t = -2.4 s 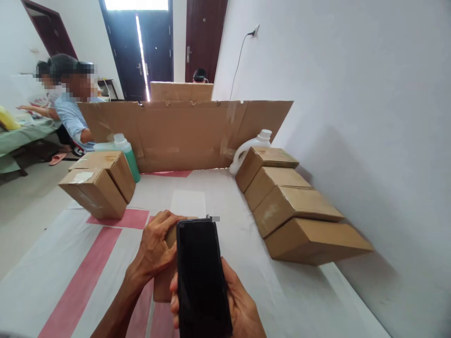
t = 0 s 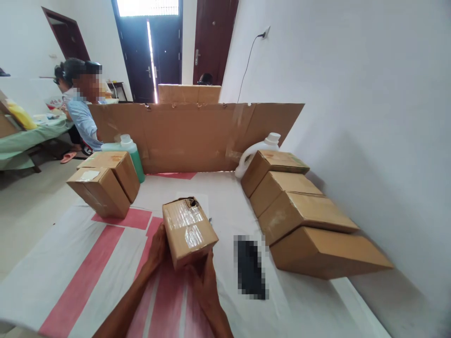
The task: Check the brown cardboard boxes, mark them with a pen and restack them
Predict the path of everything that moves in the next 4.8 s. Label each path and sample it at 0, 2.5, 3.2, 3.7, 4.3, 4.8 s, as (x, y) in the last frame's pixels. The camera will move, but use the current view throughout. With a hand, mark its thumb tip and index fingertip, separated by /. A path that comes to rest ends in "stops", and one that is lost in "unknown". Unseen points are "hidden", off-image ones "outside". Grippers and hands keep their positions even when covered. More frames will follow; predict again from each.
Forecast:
brown cardboard box with shiny tape and torn corner: (189, 232) (78, 219) stops
flat brown cardboard box with printed text: (328, 253) (328, 253) (179, 233) (160, 236) (152, 233) (172, 234)
left hand: (166, 223)/(173, 229) (276, 267)/(255, 236) (162, 274)/(152, 243) (139, 244)/(144, 234) (133, 243)/(136, 240) (173, 276)/(169, 243)
right hand: (189, 266)/(204, 244) (407, 295)/(366, 265) (204, 250)/(208, 233) (187, 251)/(184, 241) (173, 260)/(174, 237) (205, 234)/(200, 228)

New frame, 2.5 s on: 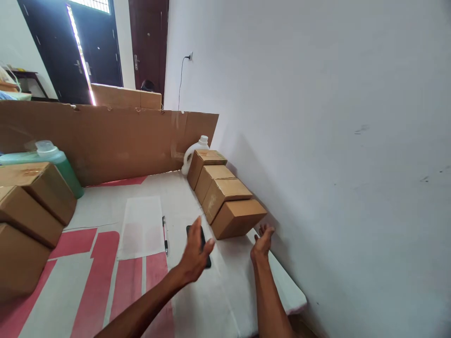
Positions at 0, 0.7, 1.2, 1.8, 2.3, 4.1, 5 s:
flat brown cardboard box with printed text: (238, 219) (130, 239) (108, 251) (97, 251) (123, 243) (132, 274) (144, 263)
left hand: (210, 238)/(197, 220) (112, 289)/(97, 262) (79, 271)/(87, 258) (70, 273)/(75, 269) (125, 286)/(117, 253) (121, 253)/(113, 242) (133, 257)/(122, 237)
right hand: (272, 226)/(258, 217) (157, 247)/(160, 230) (140, 256)/(137, 246) (124, 269)/(124, 246) (157, 232)/(153, 229) (164, 238)/(169, 242) (152, 228)/(154, 233)

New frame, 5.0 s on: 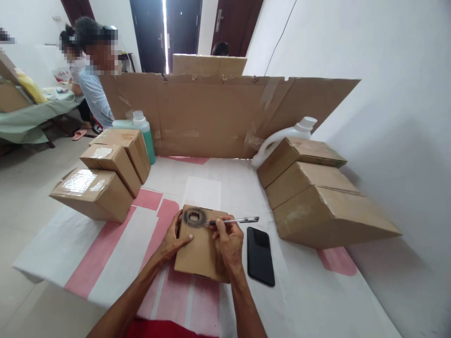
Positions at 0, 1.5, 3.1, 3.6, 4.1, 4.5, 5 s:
black smartphone: (261, 256) (257, 248) (194, 229) (195, 231) (207, 233) (257, 252) (251, 250)
right hand: (216, 215)/(215, 220) (245, 249)/(274, 255) (204, 223)/(187, 221) (205, 223)/(186, 221) (220, 226)/(201, 222) (268, 246)/(249, 242) (260, 246)/(244, 241)

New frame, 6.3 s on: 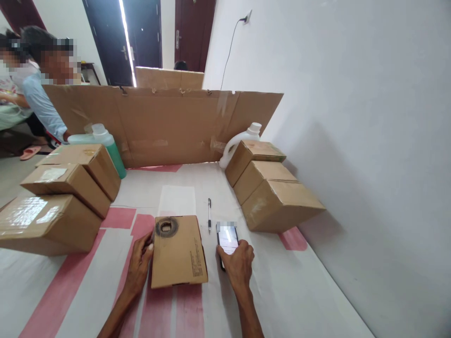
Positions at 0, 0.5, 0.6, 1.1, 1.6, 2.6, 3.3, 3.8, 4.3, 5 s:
flat brown cardboard box with printed text: (178, 251) (178, 251) (178, 251) (176, 263) (73, 296) (9, 273) stops
taped brown cardboard box with marked corner: (282, 207) (282, 207) (282, 207) (282, 207) (282, 207) (282, 207) (300, 221) (176, 228) stops
left hand: (150, 245)/(151, 233) (146, 251)/(145, 239) (148, 255)/(147, 242) (111, 283)/(134, 252) outside/(31, 326) unknown
right hand: (222, 245)/(236, 241) (220, 248)/(230, 241) (217, 257)/(220, 245) (225, 285)/(208, 259) unknown

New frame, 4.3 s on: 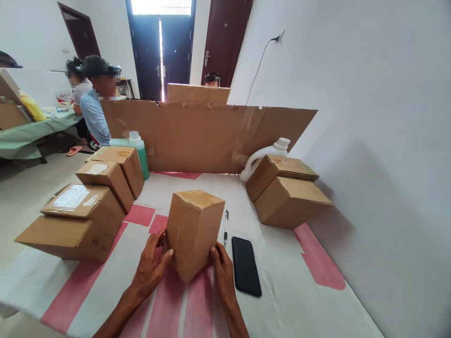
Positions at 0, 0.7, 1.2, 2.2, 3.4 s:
taped brown cardboard box with marked corner: (194, 232) (193, 231) (197, 231) (172, 212) (180, 256)
left hand: (171, 249)/(167, 228) (179, 239)/(169, 204) (180, 230)/(176, 201) (159, 233)/(154, 222) (186, 233)/(170, 217)
right hand: (213, 247)/(207, 239) (223, 245)/(211, 235) (221, 236)/(214, 223) (184, 226)/(189, 214) (206, 237)/(208, 217)

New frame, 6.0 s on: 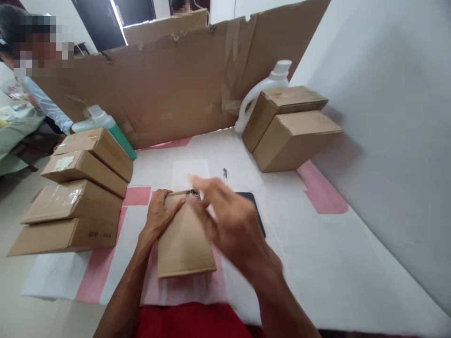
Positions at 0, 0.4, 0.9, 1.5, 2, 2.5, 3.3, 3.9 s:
taped brown cardboard box with marked corner: (185, 237) (185, 235) (184, 239) (185, 237) (185, 236) (185, 254) (175, 260) (171, 268)
black smartphone: (254, 208) (254, 208) (254, 208) (254, 208) (254, 208) (247, 214) (203, 235) (193, 242)
black and clear pen: (225, 176) (223, 179) (214, 180) (189, 183) (213, 188) (202, 183) stops
left hand: (182, 198)/(175, 195) (180, 199)/(175, 197) (175, 198)/(175, 198) (175, 198)/(175, 198) (179, 200)/(175, 197) (184, 210)/(177, 203) (179, 218)/(173, 208) (176, 220)/(173, 211)
right hand: (197, 198)/(194, 188) (222, 192)/(224, 191) (214, 177)/(217, 185) (199, 185)/(201, 189) (217, 195)/(218, 194) (242, 221)/(260, 218) (229, 216)/(187, 229) (214, 222)/(179, 232)

